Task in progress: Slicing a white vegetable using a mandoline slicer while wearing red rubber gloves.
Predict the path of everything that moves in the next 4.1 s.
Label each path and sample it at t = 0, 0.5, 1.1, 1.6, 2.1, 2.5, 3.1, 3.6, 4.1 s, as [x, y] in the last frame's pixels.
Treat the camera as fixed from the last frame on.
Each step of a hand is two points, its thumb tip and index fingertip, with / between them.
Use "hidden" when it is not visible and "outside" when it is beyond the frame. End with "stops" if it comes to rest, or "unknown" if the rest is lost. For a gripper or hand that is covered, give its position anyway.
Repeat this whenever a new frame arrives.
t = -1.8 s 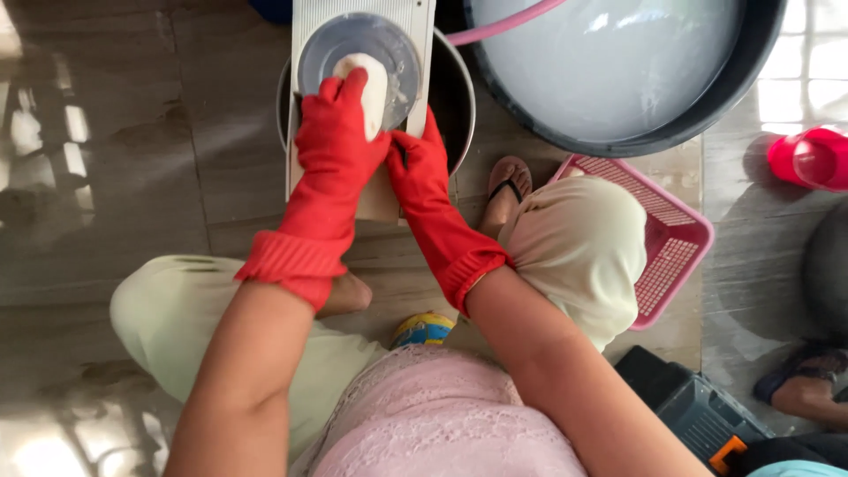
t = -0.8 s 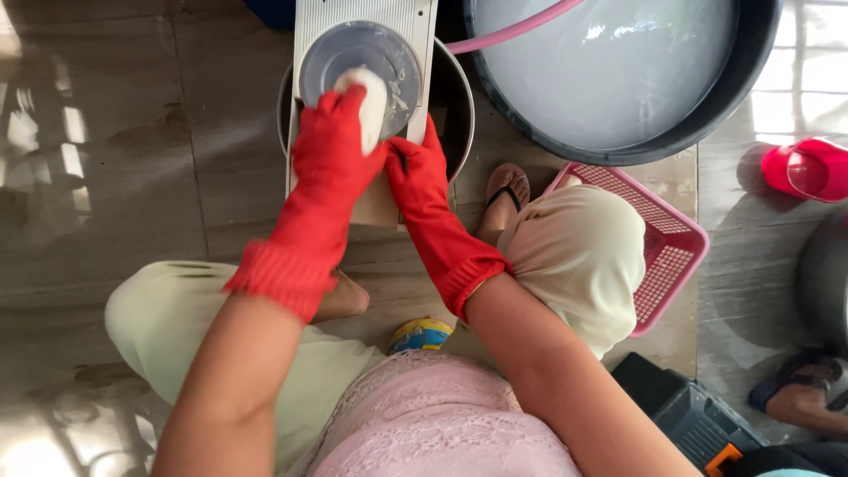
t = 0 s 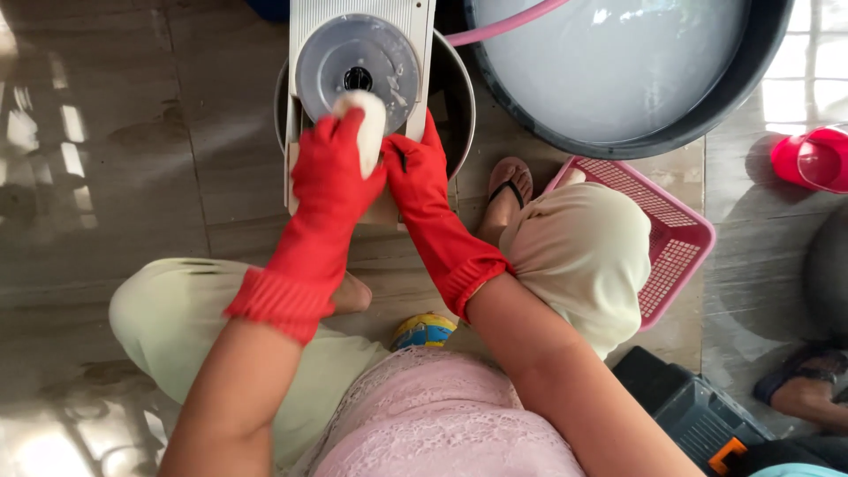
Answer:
peeled white vegetable piece: [364, 126] [338, 147] [349, 98] [340, 167] [344, 161] [347, 141] [350, 150] [352, 88] [350, 92]
left hand: [380, 164]/[360, 115] [317, 124]/[328, 119] [372, 94]/[330, 56] [373, 164]/[310, 143] [376, 152]/[317, 135] [381, 130]/[319, 116] [373, 146]/[320, 127] [372, 114]/[335, 34] [378, 108]/[325, 44]
right hand: [380, 148]/[380, 139] [383, 138]/[387, 130] [380, 148]/[390, 137] [387, 139]/[390, 135] [391, 148]/[393, 140] [394, 146]/[397, 134] [396, 146]/[396, 129] stops

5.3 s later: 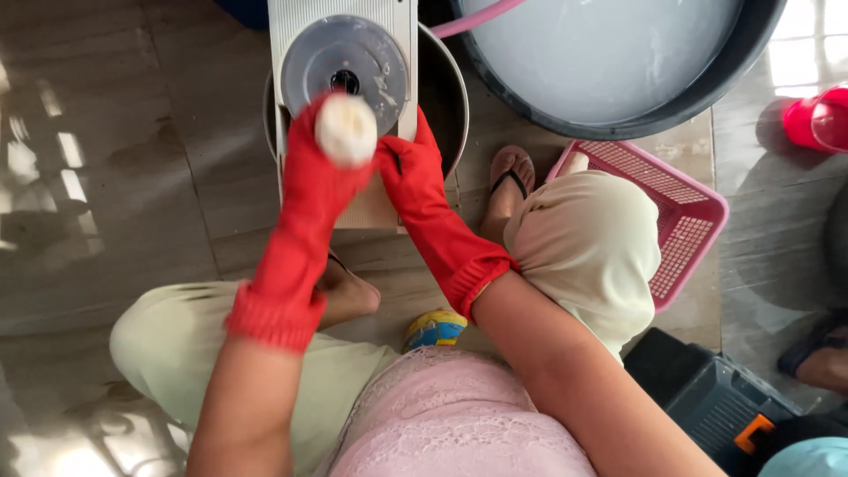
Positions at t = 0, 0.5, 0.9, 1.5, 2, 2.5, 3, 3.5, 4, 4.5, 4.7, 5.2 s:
peeled white vegetable piece: [346, 130] [343, 120] [323, 83] [331, 102] [334, 128] [345, 173] [349, 141] [342, 117] [334, 104] [321, 102] [325, 151] [324, 152]
left hand: [373, 153]/[341, 100] [371, 142]/[335, 89] [366, 111]/[307, 50] [351, 134]/[320, 66] [365, 151]/[324, 89] [370, 195]/[343, 140] [373, 166]/[343, 107] [377, 140]/[330, 81] [364, 131]/[316, 73] [356, 119]/[303, 66] [359, 165]/[311, 120] [359, 167]/[311, 120]

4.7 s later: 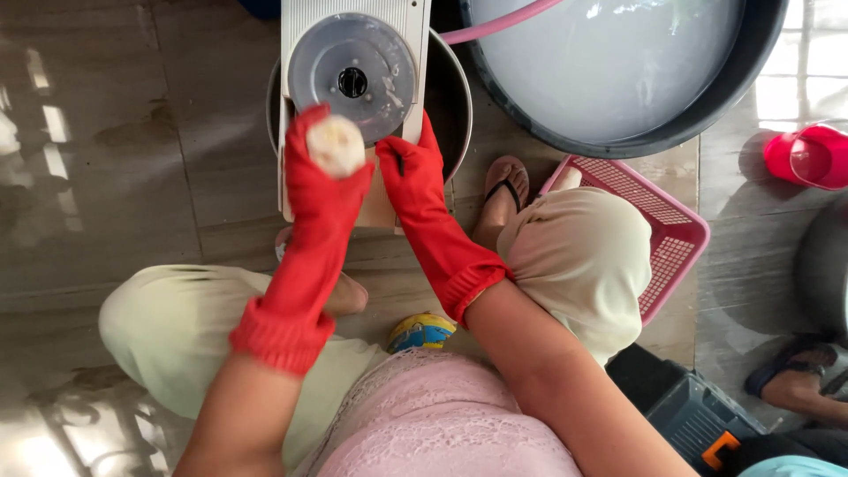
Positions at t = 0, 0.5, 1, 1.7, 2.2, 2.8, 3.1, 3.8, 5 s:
peeled white vegetable piece: [335, 146] [334, 146] [338, 102] [340, 107] [336, 120] [335, 76] [342, 150] [339, 70] [341, 146]
left hand: [367, 162]/[325, 113] [367, 164]/[324, 113] [374, 125]/[317, 52] [383, 103]/[329, 78] [381, 118]/[328, 91] [373, 72]/[322, 47] [378, 148]/[331, 124] [376, 67]/[326, 43] [384, 143]/[331, 123]

